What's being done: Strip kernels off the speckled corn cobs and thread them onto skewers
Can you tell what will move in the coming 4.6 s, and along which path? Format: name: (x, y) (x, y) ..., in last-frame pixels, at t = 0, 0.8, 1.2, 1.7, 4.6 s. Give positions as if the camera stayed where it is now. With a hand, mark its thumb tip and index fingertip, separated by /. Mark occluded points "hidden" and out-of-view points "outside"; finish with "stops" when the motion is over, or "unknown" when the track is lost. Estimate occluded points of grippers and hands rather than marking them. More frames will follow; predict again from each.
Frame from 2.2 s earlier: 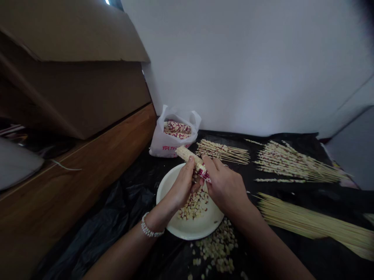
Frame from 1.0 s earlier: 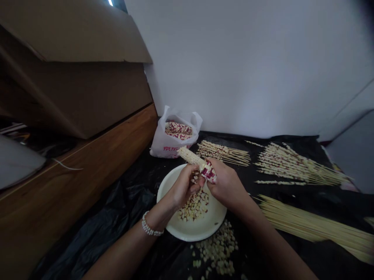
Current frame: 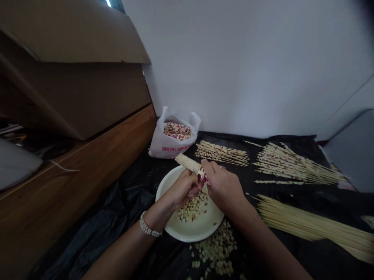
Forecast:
partly stripped speckled corn cob: (193, 167) (200, 163) stops
left hand: (201, 183)/(199, 182) (197, 160)/(202, 178) (208, 167)/(207, 168) (206, 168)/(204, 173) (202, 164)/(204, 178)
right hand: (210, 177)/(202, 163) (209, 183)/(205, 159) stops

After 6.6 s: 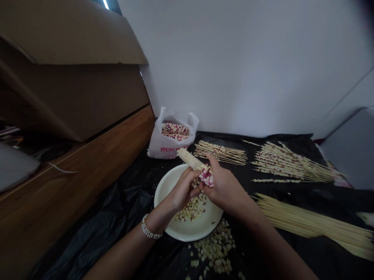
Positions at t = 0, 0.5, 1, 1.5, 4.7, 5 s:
left hand: (202, 171)/(201, 177) (202, 166)/(200, 178) (203, 180)/(202, 178) (202, 165)/(201, 179) unknown

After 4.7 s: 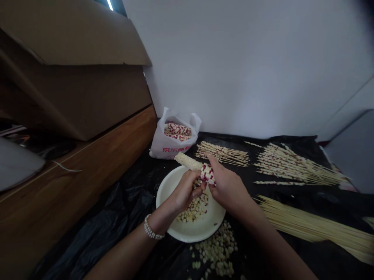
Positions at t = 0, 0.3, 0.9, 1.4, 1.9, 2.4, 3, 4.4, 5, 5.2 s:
right hand: (213, 182)/(205, 154) (213, 182)/(204, 155) (206, 183)/(202, 154) (211, 182)/(204, 172) (214, 181)/(204, 168) (211, 181)/(202, 167) (214, 181)/(205, 168) (208, 184)/(204, 175) (210, 184)/(206, 177) (211, 183)/(207, 175)

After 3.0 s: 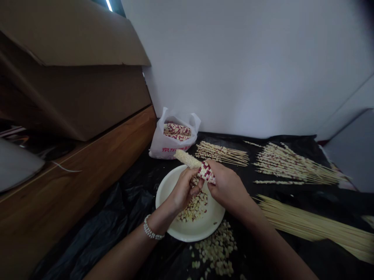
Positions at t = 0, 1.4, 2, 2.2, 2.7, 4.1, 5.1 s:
right hand: (213, 181)/(204, 168) (208, 184)/(203, 175) (210, 184)/(205, 177) (210, 183)/(207, 175) (206, 184)/(202, 169) (202, 187)/(198, 173) (205, 186)/(198, 166)

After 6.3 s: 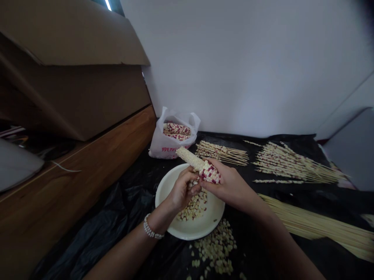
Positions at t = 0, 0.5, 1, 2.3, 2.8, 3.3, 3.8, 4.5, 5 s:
left hand: (200, 175)/(199, 175) (199, 165)/(200, 178) (195, 162)/(200, 173) (197, 165)/(202, 178) (194, 164)/(199, 178) (197, 165)/(201, 177) (194, 164)/(198, 178) (198, 162)/(198, 179) (202, 171)/(201, 179)
right hand: (203, 182)/(200, 165) (201, 184)/(200, 162) (199, 182)/(198, 171) (201, 181)/(203, 176) (198, 181)/(201, 176) (200, 178)/(203, 176) (199, 179)/(202, 176) (208, 181)/(199, 162) (214, 178)/(204, 159)

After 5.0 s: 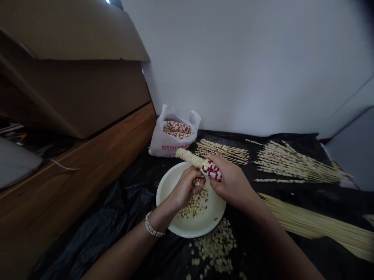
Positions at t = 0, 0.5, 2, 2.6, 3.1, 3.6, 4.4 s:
left hand: (202, 170)/(201, 178) (198, 162)/(199, 180) (203, 164)/(201, 181) (203, 164)/(205, 178) (201, 163)/(198, 180) (203, 163)/(201, 181) (204, 165)/(206, 177)
right hand: (214, 177)/(204, 158) (212, 179)/(202, 161) (208, 180)/(207, 177) stops

